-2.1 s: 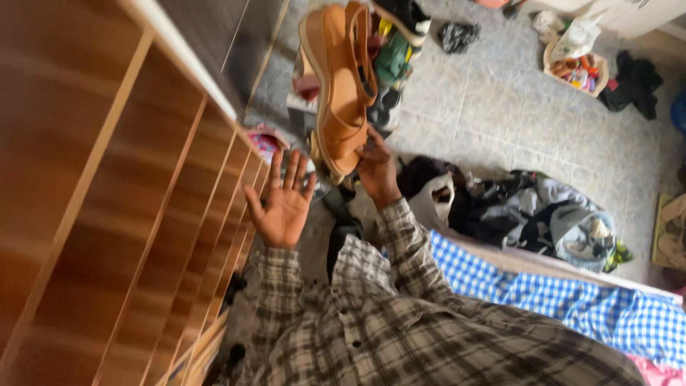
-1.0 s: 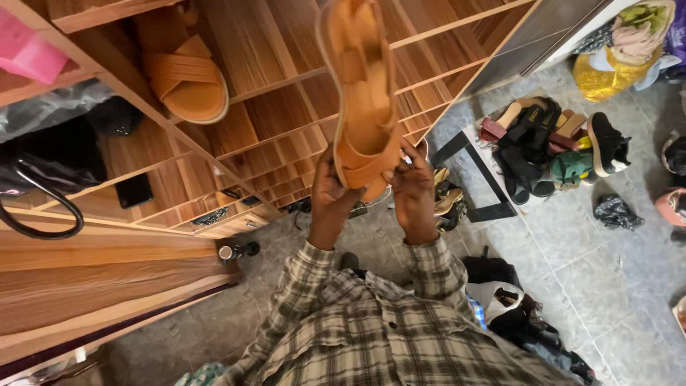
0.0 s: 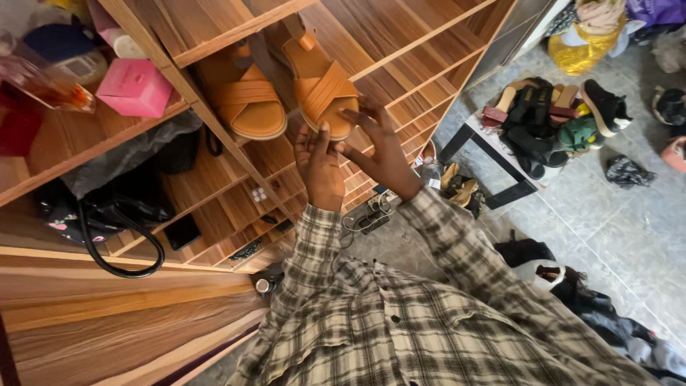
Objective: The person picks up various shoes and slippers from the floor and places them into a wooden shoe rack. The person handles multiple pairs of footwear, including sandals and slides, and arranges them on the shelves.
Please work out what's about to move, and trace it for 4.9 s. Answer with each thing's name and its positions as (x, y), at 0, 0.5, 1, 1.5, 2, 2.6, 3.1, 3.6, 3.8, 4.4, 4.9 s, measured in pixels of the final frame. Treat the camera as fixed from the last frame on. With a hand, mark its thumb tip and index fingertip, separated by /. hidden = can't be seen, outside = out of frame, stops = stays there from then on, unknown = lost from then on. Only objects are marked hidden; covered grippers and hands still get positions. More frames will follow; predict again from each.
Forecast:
tan cross-strap wedge sandal: (319, 81) (290, 70) (289, 66) (330, 103) stops
black slide sandal: (523, 157) (523, 157) (523, 157) (523, 157) (523, 157) (523, 157) (523, 157) (523, 157) (523, 157) (536, 178) (547, 170)
left hand: (321, 129)/(310, 121) (283, 151)/(281, 131) (275, 160)/(272, 135) (297, 173)/(327, 146) (449, 185)/(483, 171) (571, 214)/(594, 203) (593, 173)/(626, 175) (649, 148)/(676, 151) (666, 140)/outside (668, 145)/outside (655, 144)/outside
right hand: (340, 147)/(346, 111) (313, 116)/(310, 89) (302, 114)/(309, 80) (414, 151)/(407, 109) (684, 257)/(616, 198) outside/(669, 233) outside outside outside (657, 162)/(658, 165) (657, 163)/(651, 165)

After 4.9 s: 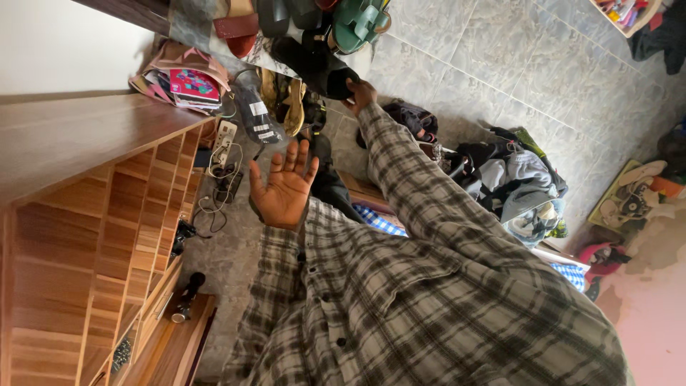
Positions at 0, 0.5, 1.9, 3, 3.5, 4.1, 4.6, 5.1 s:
black slide sandal: (314, 68) (300, 68) (32, 347) outside outside outside outside outside
left hand: (251, 166)/(276, 160) (186, 209)/(213, 206) outside outside outside outside outside outside
right hand: (347, 77)/(348, 76) (344, 143)/(341, 136) (130, 325)/(115, 306) outside outside outside outside (110, 358)/(70, 355)

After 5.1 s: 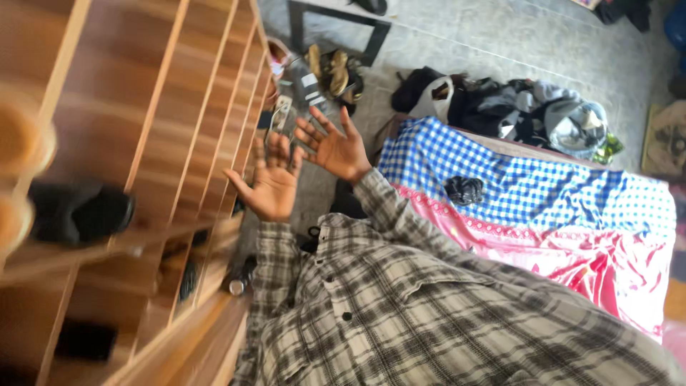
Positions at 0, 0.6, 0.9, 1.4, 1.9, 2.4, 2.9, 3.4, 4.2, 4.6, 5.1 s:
black slide sandal: hidden (360, 2) (360, 2) (360, 2) (360, 2) (365, 9) outside (307, 45) (87, 170) (64, 180) (59, 181)
left hand: (225, 172)/(258, 136) (334, 89)/(365, 82) (322, 63)/(352, 49) (325, 22)/(356, 4) (343, 6)/outside (343, 31)/(363, 13) (325, 30)/(347, 3) (249, 131)/(267, 102) (94, 284)/(93, 253) (89, 289)/(87, 254) (97, 278)/(99, 243)
right hand: (345, 108)/(310, 109) (462, 69)/(432, 71) (467, 35)/(437, 34) (446, 3)/(424, 0) outside outside outside (353, 71)/(346, 74) (90, 173)/(97, 175) (77, 165)/(80, 161) (72, 165)/(56, 145)

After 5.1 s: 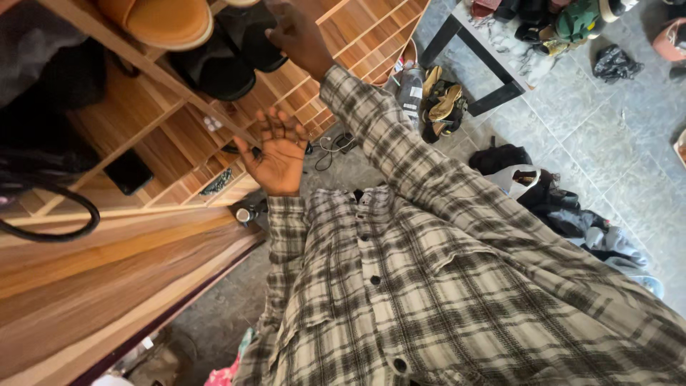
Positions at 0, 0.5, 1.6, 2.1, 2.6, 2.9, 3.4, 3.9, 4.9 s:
black slide sandal: (255, 36) (259, 70) stops
green slide sandal: (578, 19) (578, 19) (578, 19) (578, 19) (603, 20) (604, 20) (606, 18) (553, 31) (311, 54)
left hand: (234, 139)/(259, 112) (242, 128)/(270, 102) (454, 97)/(487, 100) (526, 54)/(557, 61) (544, 15)/(578, 24) (533, 21)/(567, 28) (514, 20)/(551, 24) (524, 64)/(518, 52) (311, 99)/(299, 82)
right hand: (270, 31)/(273, 5) (347, 28)/(324, 20) (571, 148)/(553, 129) (609, 86)/(596, 77) (626, 19)/(624, 21) (610, 15)/(624, 23) (616, 17)/(625, 22) (585, 74)/(603, 69) (361, 108)/(360, 77)

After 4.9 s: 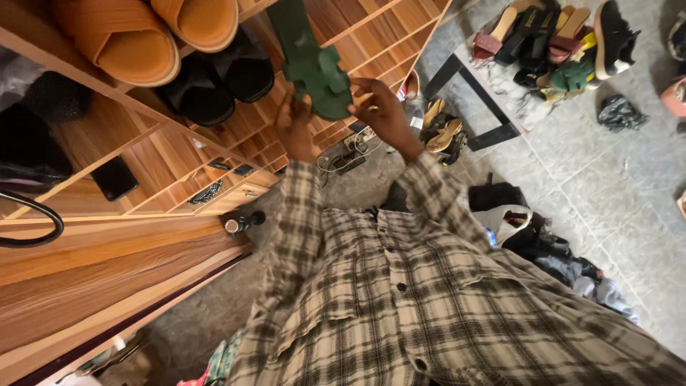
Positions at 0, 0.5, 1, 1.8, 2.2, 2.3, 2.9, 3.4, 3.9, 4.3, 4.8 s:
black slide sandal: (195, 93) (195, 93) (195, 93) (195, 93) (195, 93) (195, 93) (195, 93) (195, 93) (209, 89) (222, 97) (222, 97)
black slide sandal: (242, 68) (242, 68) (242, 68) (242, 68) (242, 68) (242, 68) (242, 68) (242, 68) (253, 64) (257, 64) (295, 62)
green slide sandal: (311, 62) (296, 40) (298, 33) (303, 35) (307, 29) (310, 28) (307, 28) (309, 37) stops
left hand: (306, 99)/(297, 84) (287, 63)/(289, 59) (291, 92)/(299, 103) (303, 88)/(312, 86) (318, 52)/(322, 58) (322, 55)/(323, 58) (315, 54)/(319, 54) (267, 93)/(269, 92) (217, 117)/(207, 117) (256, 107)/(256, 105) (337, 91)/(343, 92)
right hand: (350, 109)/(352, 81) (325, 76)/(328, 52) (322, 64)/(321, 46) (352, 72)/(353, 64) (393, 90)/(390, 84) (395, 89)/(392, 83) (398, 87)/(395, 83) (357, 82)/(355, 73) (277, 72)/(278, 88) (283, 75)/(284, 88) (391, 86)/(379, 85)

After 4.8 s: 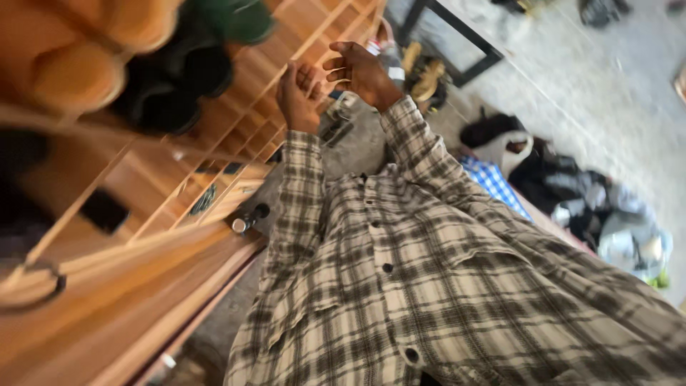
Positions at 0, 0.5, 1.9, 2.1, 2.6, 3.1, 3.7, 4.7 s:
left hand: (289, 67)/(297, 66) (413, 54)/(417, 53) outside outside outside (316, 58)/(362, 33) (256, 60)/(294, 26) (241, 68)/(277, 33)
right hand: (346, 48)/(334, 50) (509, 85)/(480, 78) (564, 0)/outside (556, 9)/(553, 7) (518, 36)/(516, 30) (429, 83)/(427, 68) (346, 8)/(345, 11) outside

